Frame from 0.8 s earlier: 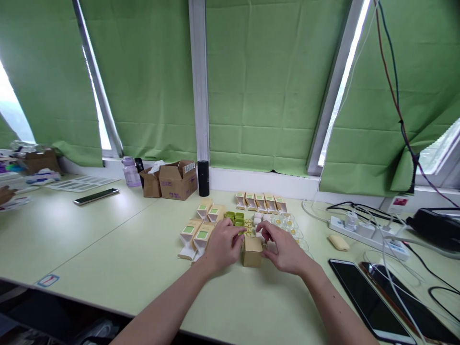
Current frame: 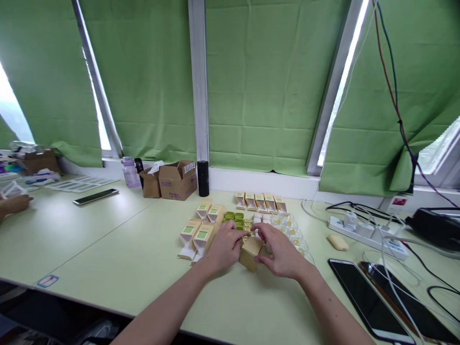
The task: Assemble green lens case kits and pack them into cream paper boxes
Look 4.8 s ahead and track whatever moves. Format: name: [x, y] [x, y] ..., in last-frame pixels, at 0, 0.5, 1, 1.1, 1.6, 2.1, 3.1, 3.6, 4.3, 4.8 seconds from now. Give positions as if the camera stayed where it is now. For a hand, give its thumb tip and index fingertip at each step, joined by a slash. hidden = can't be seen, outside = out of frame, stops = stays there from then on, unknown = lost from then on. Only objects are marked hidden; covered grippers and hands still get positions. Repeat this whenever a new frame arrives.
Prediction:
small cream paper box: [251, 253] [254, 253] [256, 252] [256, 252] [259, 250] [237, 197] [231, 194] stops
left hand: [240, 238]/[251, 237] [239, 241]/[245, 245] [241, 236]/[246, 238] [246, 238]/[250, 233] [255, 257]/[264, 242] [234, 199]/[240, 189] [230, 205]/[234, 202] [236, 205]/[234, 200] [237, 200]/[235, 194] [231, 205]/[236, 202]
right hand: [259, 257]/[252, 233] [273, 247]/[261, 230] [276, 233]/[268, 225] [277, 231]/[270, 223] [277, 229]/[270, 220] [276, 228]/[270, 218] [270, 229]/[264, 219] [271, 232]/[263, 221] [267, 234]/[260, 224] [252, 250]/[247, 251]

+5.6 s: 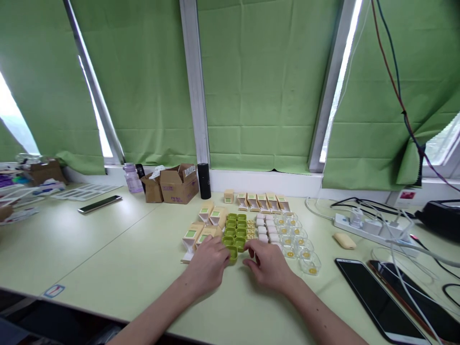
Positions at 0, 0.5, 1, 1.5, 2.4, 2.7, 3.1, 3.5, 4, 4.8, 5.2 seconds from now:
green plastic case lid: [231, 253] [250, 228] [255, 232] [252, 229] [254, 230] [253, 236] [244, 226] [242, 223] [242, 223] [244, 226] [247, 229]
left hand: [224, 257]/[225, 267] [243, 240]/[249, 237] [245, 238]/[252, 225] [246, 234]/[248, 224] [244, 236]/[245, 232] [249, 244]/[254, 226] [244, 233]/[243, 218] [244, 232]/[240, 214] [243, 231]/[240, 215] [247, 235]/[241, 219] [250, 239]/[244, 222]
right hand: [250, 260]/[245, 254] [257, 242]/[256, 225] [260, 239]/[262, 223] [258, 235]/[257, 223] [257, 238]/[256, 227] [256, 235]/[252, 231] [256, 241]/[250, 244] [255, 253]/[248, 256] [257, 246]/[247, 247] [266, 226]/[263, 221] [269, 222]/[266, 227]

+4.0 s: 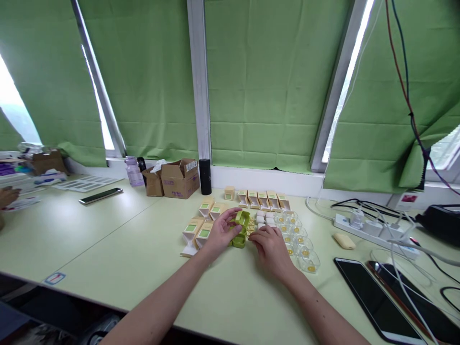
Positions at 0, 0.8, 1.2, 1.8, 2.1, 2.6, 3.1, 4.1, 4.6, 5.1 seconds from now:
green plastic case lid: [243, 218] [245, 222] [247, 225] [249, 228] stops
small yellow plastic ring handle: hidden [264, 225] [264, 222] [258, 228] [256, 230] [254, 233] hidden hidden [248, 226] [246, 228]
left hand: [243, 226]/[241, 210] [247, 230]/[242, 214] [250, 234]/[245, 217] [252, 239]/[247, 220] [251, 243]/[250, 223] [252, 244]/[251, 224] [253, 246]/[252, 224] [248, 240]/[250, 224] [246, 230]/[247, 226] [248, 229]/[246, 233]
right hand: [256, 242]/[246, 242] [267, 222]/[264, 218] [270, 218]/[267, 224] [258, 230]/[259, 228] [261, 232]/[255, 229] [261, 233]/[254, 231] [259, 233]/[254, 235] [258, 239]/[253, 220] [260, 236]/[257, 220] [258, 238]/[254, 223]

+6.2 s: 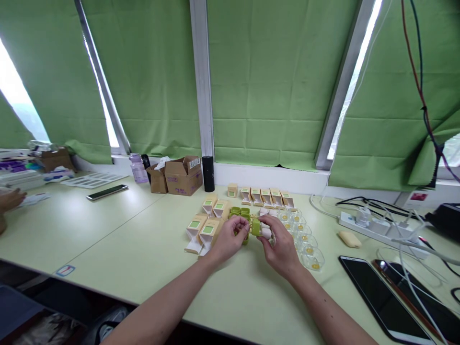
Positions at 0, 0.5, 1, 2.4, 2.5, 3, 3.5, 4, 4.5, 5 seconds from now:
left hand: [252, 225]/[249, 229] [251, 225]/[247, 228] [247, 221]/[245, 224] [252, 232]/[257, 218] [252, 232]/[257, 218] [251, 232]/[257, 218] [251, 232]/[257, 217] [253, 232]/[256, 215] [248, 222]/[246, 221] [248, 221]/[245, 229]
right hand: [262, 235]/[258, 220] [263, 234]/[260, 220] [264, 234]/[260, 218] [262, 234]/[252, 226] [262, 233]/[252, 227] [262, 234]/[253, 227] [262, 234]/[253, 227] [261, 234]/[256, 220] stops

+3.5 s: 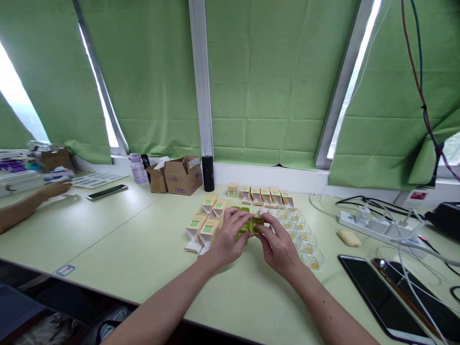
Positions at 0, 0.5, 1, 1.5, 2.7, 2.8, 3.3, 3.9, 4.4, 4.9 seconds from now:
green plastic case lid: [255, 225] [256, 225] [252, 222] [252, 228] [256, 226] [253, 222] [244, 215] stops
white rounded lens case insert: hidden hidden hidden hidden hidden hidden hidden hidden [272, 237] [275, 216]
left hand: [251, 231]/[256, 217] [252, 231]/[255, 215] [247, 222]/[246, 221] [248, 221]/[245, 229] [255, 233]/[257, 217] [252, 228]/[253, 213] [240, 215]/[244, 208] stops
right hand: [262, 233]/[252, 226] [260, 233]/[255, 220] [261, 235]/[256, 218] [258, 235]/[253, 219] [264, 225]/[261, 216] [269, 222]/[264, 215] [277, 228]/[273, 227] [281, 241]/[278, 236] [278, 238]/[275, 234] [280, 215]/[276, 212]

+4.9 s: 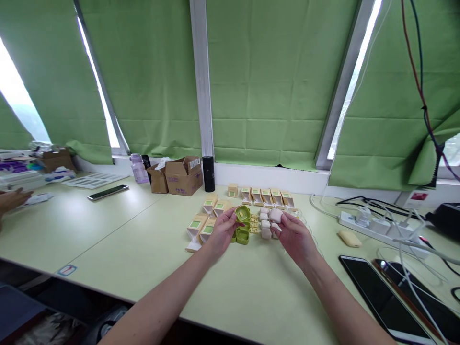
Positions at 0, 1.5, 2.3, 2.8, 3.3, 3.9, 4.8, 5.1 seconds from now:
green plastic case lid: [243, 215] hidden [250, 223] [251, 224] [253, 226] [255, 222] [252, 222] [251, 224]
white rounded lens case insert: [276, 217] [266, 223] [261, 224] [259, 227] [259, 227] [262, 225] [257, 227] [257, 229]
right hand: [281, 215]/[277, 213] [264, 222]/[264, 215] [261, 225]/[260, 219] [258, 226]/[257, 223] [258, 226]/[257, 222] [262, 222]/[260, 218] [259, 235]/[255, 219] [260, 234]/[252, 222]

